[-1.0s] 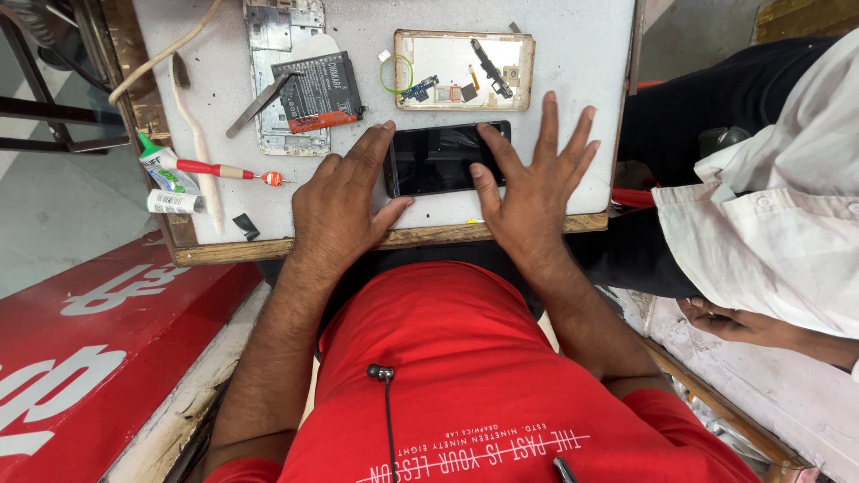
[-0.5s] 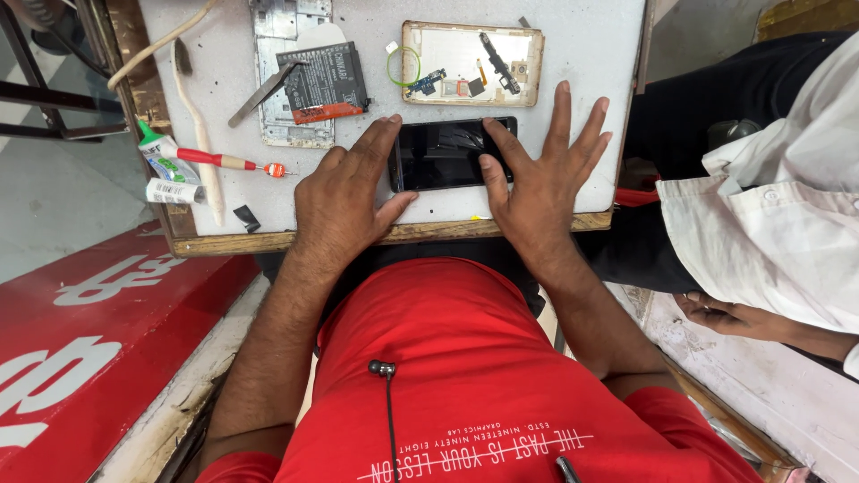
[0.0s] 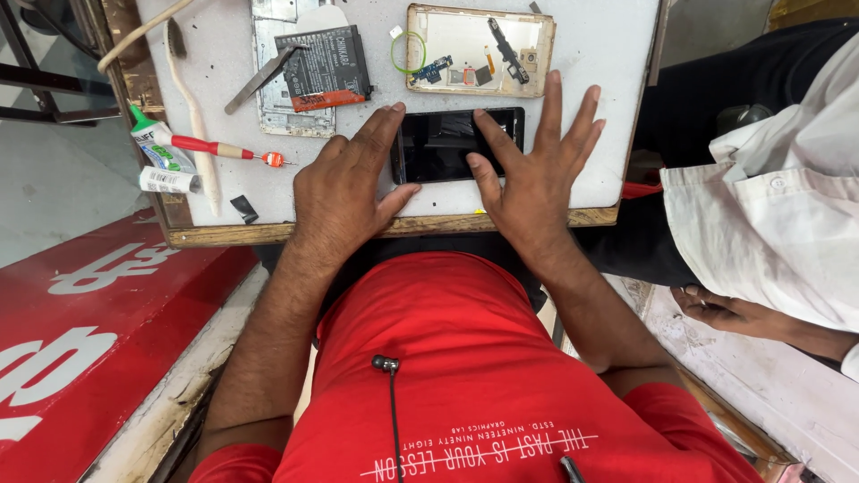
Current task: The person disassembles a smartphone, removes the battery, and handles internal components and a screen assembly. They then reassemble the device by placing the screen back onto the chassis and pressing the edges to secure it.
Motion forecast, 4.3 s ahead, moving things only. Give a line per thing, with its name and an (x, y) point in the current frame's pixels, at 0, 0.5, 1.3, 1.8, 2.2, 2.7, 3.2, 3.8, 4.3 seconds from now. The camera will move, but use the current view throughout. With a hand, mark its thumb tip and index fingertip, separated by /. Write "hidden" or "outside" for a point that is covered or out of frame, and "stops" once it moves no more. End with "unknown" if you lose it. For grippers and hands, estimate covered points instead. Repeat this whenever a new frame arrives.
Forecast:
right hand: (472, 152)/(485, 123) (482, 119)/(487, 103) (478, 110)/(488, 96) (481, 110)/(494, 98) (477, 108)/(490, 96) (484, 111)/(499, 96) (486, 108)/(494, 94) (482, 106)/(501, 97) (489, 107)/(495, 97)

